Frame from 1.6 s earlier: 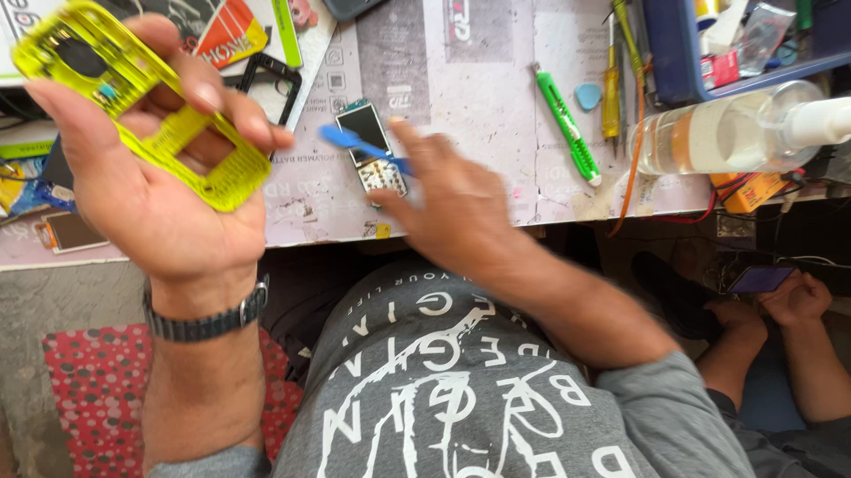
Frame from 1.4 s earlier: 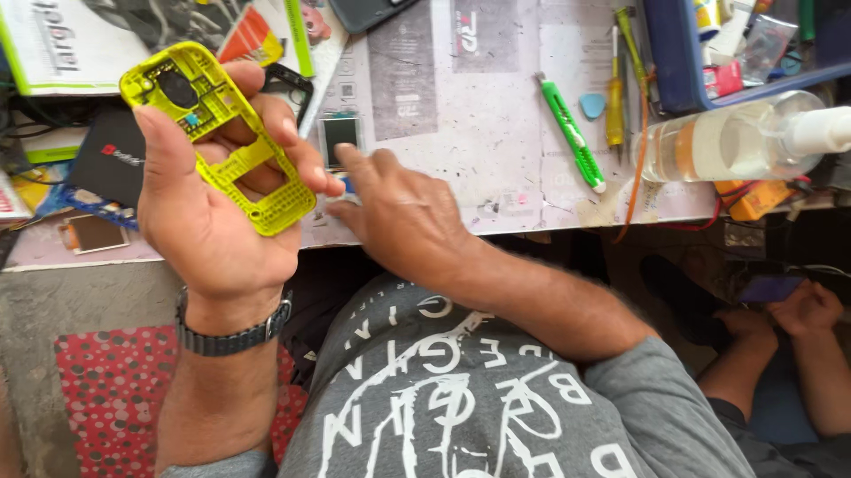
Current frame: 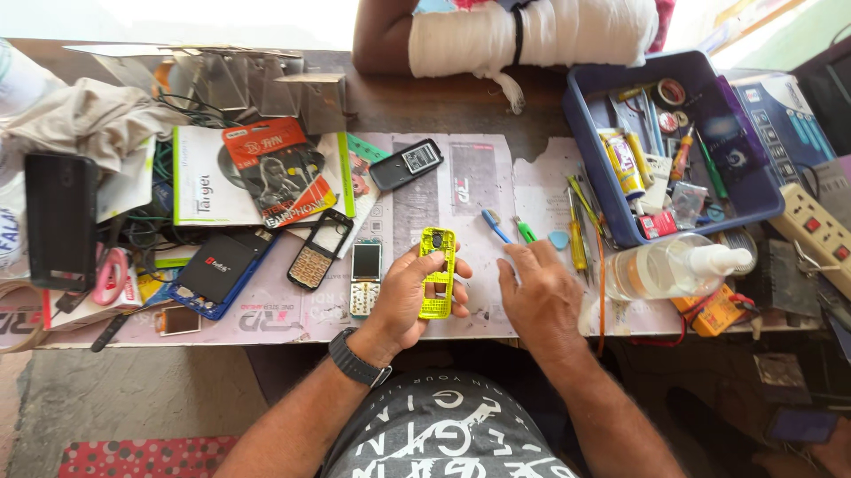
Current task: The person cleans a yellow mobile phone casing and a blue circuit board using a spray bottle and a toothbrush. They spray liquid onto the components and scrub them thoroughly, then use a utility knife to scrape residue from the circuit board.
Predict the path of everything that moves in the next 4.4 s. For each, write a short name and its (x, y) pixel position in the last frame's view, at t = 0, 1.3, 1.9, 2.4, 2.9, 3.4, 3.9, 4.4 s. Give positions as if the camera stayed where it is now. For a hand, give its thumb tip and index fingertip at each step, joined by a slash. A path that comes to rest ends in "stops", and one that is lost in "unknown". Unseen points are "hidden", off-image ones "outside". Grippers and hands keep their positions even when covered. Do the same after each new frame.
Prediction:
yellow phone casing: (436, 274) (436, 276) (442, 280) (445, 275) (452, 293) stops
blue toothbrush: (505, 236) (519, 267) stops
clear spray bottle: (669, 268) (670, 270) (665, 270) (651, 249) (469, 216) (450, 207) (445, 217) (583, 239)
left hand: (436, 252)/(455, 247) (444, 263)/(432, 236) (444, 265)/(427, 257) (448, 270)/(430, 241) (396, 239)/(376, 211) (407, 206)/(400, 179) (417, 195)/(418, 168) (440, 276)/(425, 239)
right hand: (499, 258)/(506, 244) (622, 263)/(746, 242) (621, 259)/(716, 243) (638, 259)/(717, 200) (426, 224)/(478, 160) (399, 218)/(454, 140) (401, 239)/(458, 143) (595, 244)/(664, 199)

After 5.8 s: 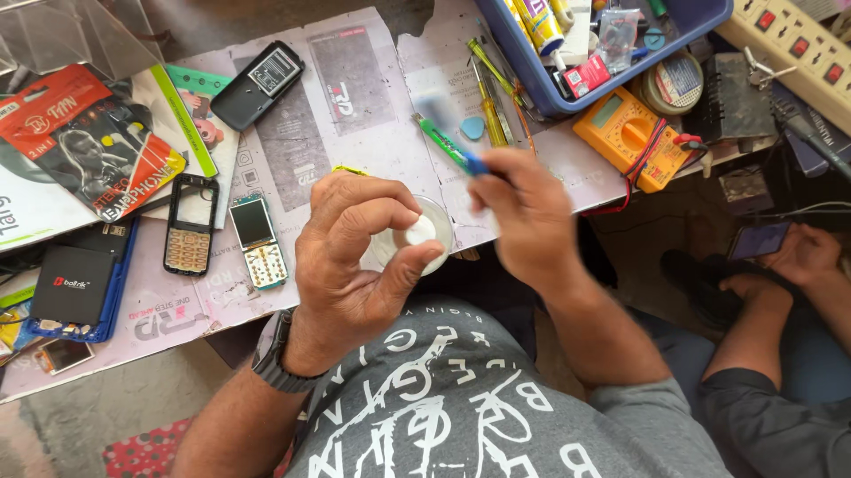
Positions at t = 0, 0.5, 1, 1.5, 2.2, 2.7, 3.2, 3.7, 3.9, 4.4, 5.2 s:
yellow phone casing: (348, 173) (348, 173) (348, 173) (348, 173) (348, 173) (348, 173) (357, 175) (369, 244) (352, 257) (343, 261) (344, 263)
blue toothbrush: (476, 165) (462, 271) (444, 277) (445, 272) (722, 234) (688, 230) (561, 240) (468, 241) (449, 230) (431, 238) (414, 259)
clear spray bottle: (412, 236) (415, 238) (408, 238) (411, 233) (521, 175) (628, 163) stops
left hand: (444, 250)/(412, 217) (413, 230)/(412, 209) (399, 227)/(407, 224) (391, 222)/(406, 216) (561, 233)/(516, 138) (567, 208)/(582, 121) (368, 198)/(325, 161) (391, 235)/(410, 226) (388, 257)/(403, 215) (390, 269)/(404, 219) (397, 282)/(406, 220)
right hand: (472, 182)/(472, 162) (481, 301)/(470, 249) (459, 314)/(447, 262) (455, 309)/(446, 256) (694, 264)/(724, 229) (668, 254)/(700, 229) (560, 269)/(580, 236) (484, 263)/(477, 232) (476, 253)/(460, 227) (468, 254)/(436, 230) (467, 271)/(432, 251)

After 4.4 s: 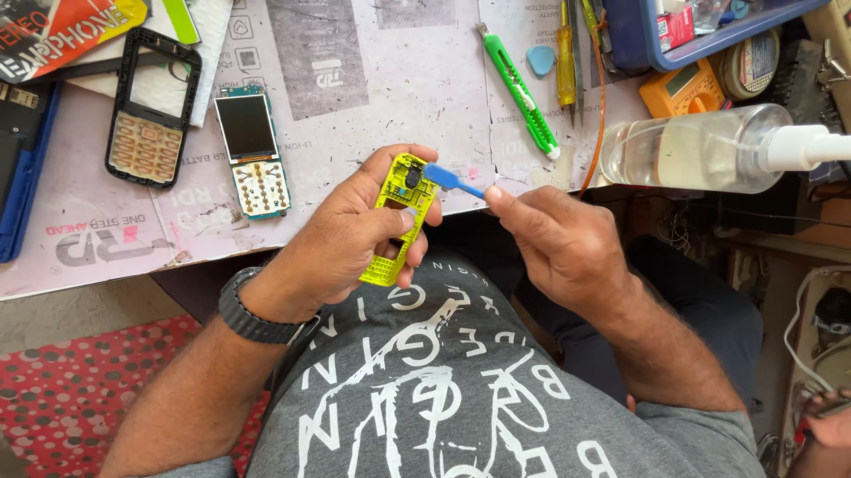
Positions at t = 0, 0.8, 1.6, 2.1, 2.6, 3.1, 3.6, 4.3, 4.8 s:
yellow phone casing: (399, 219) (397, 221) (395, 224) (395, 229) (397, 227) (390, 229) (403, 223) (416, 216) (412, 222)
blue toothbrush: (484, 195) (457, 217) (462, 204) (464, 201) (469, 188) (492, 197) (488, 196) (454, 209) (479, 185)
left hand: (410, 219)/(433, 159) (416, 237)/(435, 160) (425, 249)/(440, 165) (427, 254)/(443, 170) (424, 251)/(439, 167) (424, 250)/(441, 166) (428, 245)/(445, 163) stops
right hand: (504, 217)/(484, 184) (501, 236)/(475, 209) (492, 232)/(465, 203) (495, 223)/(474, 193) (498, 214)/(482, 184) (507, 213)/(486, 185) (509, 209)/(484, 182) (499, 229)/(468, 203) (507, 206)/(484, 179)

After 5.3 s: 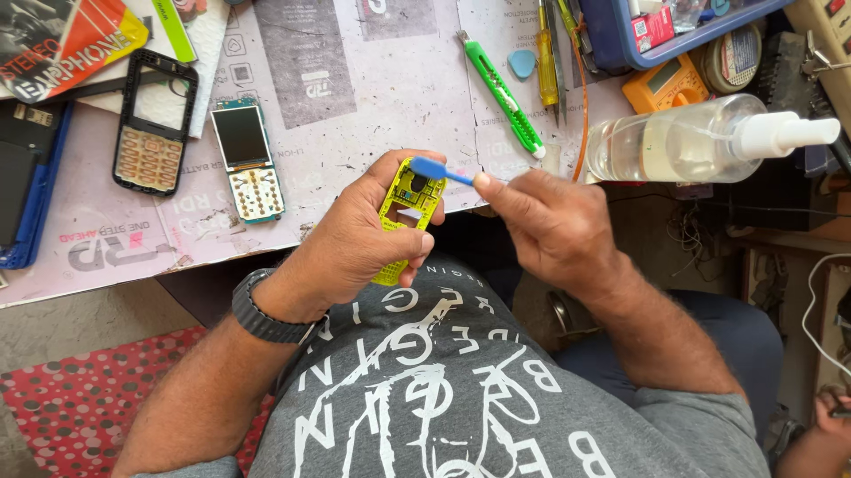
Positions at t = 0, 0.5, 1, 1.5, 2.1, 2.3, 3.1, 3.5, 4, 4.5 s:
yellow phone casing: (407, 219) (407, 220) (406, 218) (412, 218) (405, 213) (405, 216) (405, 210) (406, 214) (397, 204) (395, 204)
blue toothbrush: (472, 182) (463, 186) (473, 186) (484, 187) (479, 186) (483, 184) (467, 199) (481, 183) (487, 183) (475, 208)
left hand: (429, 245)/(443, 168) (427, 246)/(442, 170) (425, 245)/(442, 167) (431, 246)/(449, 164) (428, 239)/(443, 157) (428, 242)/(445, 160) (427, 237)/(444, 156) (429, 239)/(445, 158) (403, 169)/(437, 145) (383, 154)/(433, 150)
right hand: (498, 205)/(476, 178) (502, 211)/(478, 181) (506, 211)/(484, 183) (513, 210)/(493, 182) (516, 213)/(491, 181) (523, 212)/(496, 183) (504, 217)/(480, 189) (504, 208)/(483, 180) (513, 209)/(493, 182) (523, 221)/(492, 196)

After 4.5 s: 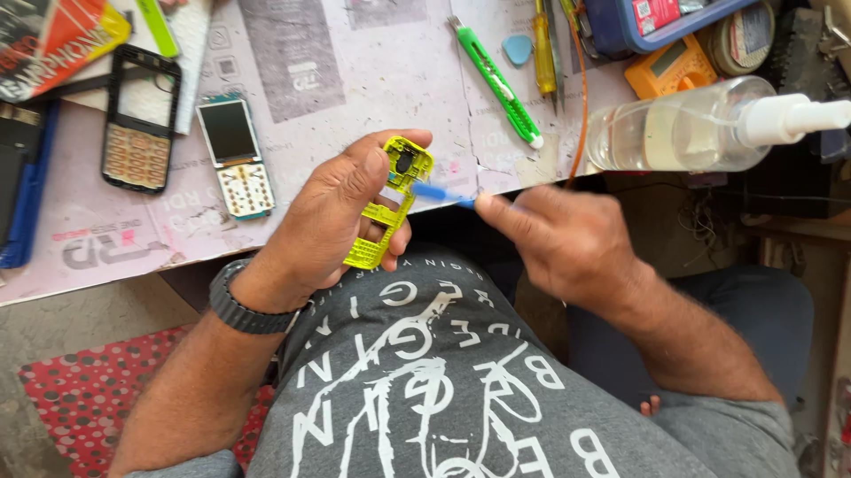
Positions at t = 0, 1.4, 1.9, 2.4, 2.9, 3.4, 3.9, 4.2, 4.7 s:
blue toothbrush: (471, 203) (469, 185) (470, 193) (474, 188) (470, 194) (467, 182) (475, 173) (450, 179) (454, 184)
left hand: (372, 152)/(427, 145) (368, 143)/(433, 150) (370, 141)/(435, 160) (371, 142)/(437, 159) (357, 142)/(427, 148) (338, 145)/(436, 150) (340, 145)/(441, 158) (306, 130)/(439, 150) (308, 134)/(438, 152)
right hand: (521, 216)/(487, 191) (480, 208)/(477, 183) (487, 209)/(478, 186) (492, 207)/(481, 188) (502, 210)/(482, 191) (501, 203)/(482, 174) (506, 200)/(485, 171) (482, 213)/(454, 184) (482, 212)/(456, 185)

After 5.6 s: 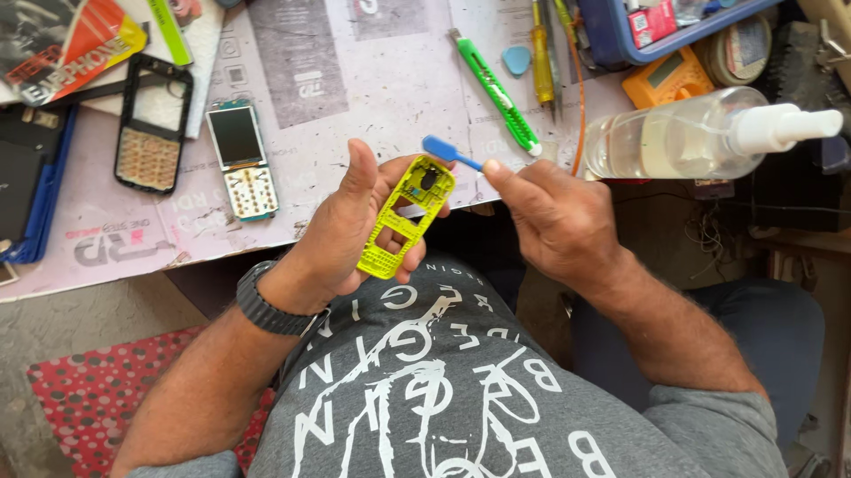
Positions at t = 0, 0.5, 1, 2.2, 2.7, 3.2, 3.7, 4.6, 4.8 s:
yellow phone casing: (406, 216) (392, 206) (386, 203) (395, 193) (355, 157) (284, 135) (295, 132) (334, 166) (334, 174)
blue toothbrush: (481, 166) (419, 228) (418, 212) (430, 206) (447, 208) (438, 204) (396, 204) (422, 157) (409, 173)
left hand: (341, 144)/(452, 166) (302, 133)/(446, 155) (292, 122)/(445, 156) (304, 108)/(448, 148) (357, 159)/(403, 129) (284, 134)/(329, 95) (285, 121)/(310, 84) (314, 122)/(389, 130) (309, 145)/(412, 141)
right hand: (506, 199)/(483, 168) (465, 234)/(434, 218) (455, 238)/(429, 226) (489, 208)/(456, 188) (484, 215)/(466, 199) (459, 213)/(437, 195) (424, 207)/(404, 194) (457, 182)/(431, 162) (459, 178)/(431, 153)

